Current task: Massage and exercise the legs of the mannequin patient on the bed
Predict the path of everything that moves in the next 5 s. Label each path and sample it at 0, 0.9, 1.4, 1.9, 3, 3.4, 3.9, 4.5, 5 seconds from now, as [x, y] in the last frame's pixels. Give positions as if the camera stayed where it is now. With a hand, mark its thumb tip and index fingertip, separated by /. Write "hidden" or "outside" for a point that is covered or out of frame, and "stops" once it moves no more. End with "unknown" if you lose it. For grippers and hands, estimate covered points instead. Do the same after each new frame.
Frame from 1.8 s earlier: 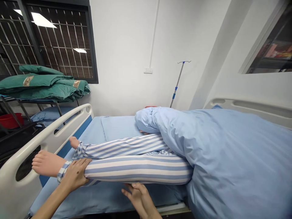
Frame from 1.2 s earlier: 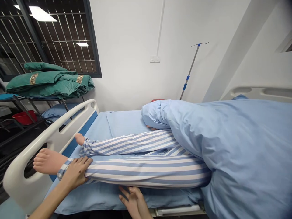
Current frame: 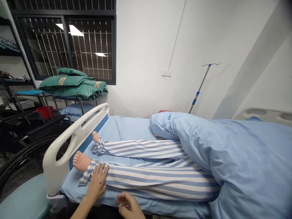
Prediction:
right hand: [120, 209]/[117, 199] [100, 184]/[101, 165] [101, 176]/[102, 162] [103, 180]/[105, 168] [102, 180]/[105, 167] [102, 180]/[106, 167] [103, 178]/[107, 168] [103, 179]/[106, 167] [103, 180]/[105, 167]

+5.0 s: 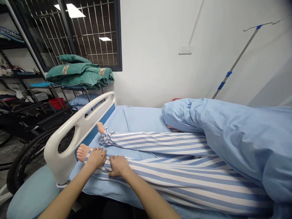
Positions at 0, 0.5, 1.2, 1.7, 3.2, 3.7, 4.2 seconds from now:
mannequin leg in striped pajamas: [151, 176] [146, 171] [126, 172] [126, 173] [126, 173] [147, 174] [156, 180]
blue and white striped pajama pants: [178, 166] [171, 162] [152, 157] [155, 158] [152, 159] [169, 165] [171, 168]
left hand: [105, 155]/[106, 155] [111, 152]/[112, 152] [112, 152]/[113, 154] stops
right hand: [109, 176]/[111, 161] [111, 163]/[113, 162] [107, 130]/[106, 130] [109, 130]/[107, 130] [103, 132]/[103, 128] [119, 158]/[119, 157] [126, 174]/[127, 166]

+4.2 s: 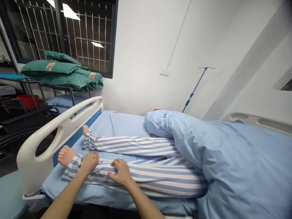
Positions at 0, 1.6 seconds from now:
mannequin leg in striped pajamas: [136, 176] [117, 172]
blue and white striped pajama pants: [148, 165] [141, 159]
left hand: [97, 156]/[98, 157] [93, 160]/[95, 157]
right hand: [109, 174]/[111, 166] [97, 145]/[99, 139]

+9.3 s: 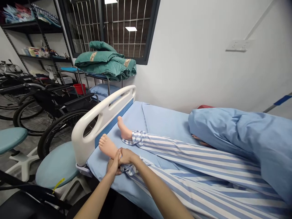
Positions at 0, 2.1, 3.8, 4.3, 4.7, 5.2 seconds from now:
mannequin leg in striped pajamas: [164, 186] [171, 191] [164, 180] stops
blue and white striped pajama pants: [194, 177] [194, 177] [187, 171] [197, 175] [197, 175] [198, 178]
left hand: [119, 152]/[122, 160] [118, 155]/[119, 161] [97, 152]/[98, 154] [93, 167]/[94, 164] unknown
right hand: [118, 164]/[119, 154] [119, 160]/[120, 154] [112, 134]/[113, 138] [133, 153]/[131, 149] [151, 169]/[149, 168] [139, 129]/[137, 130]

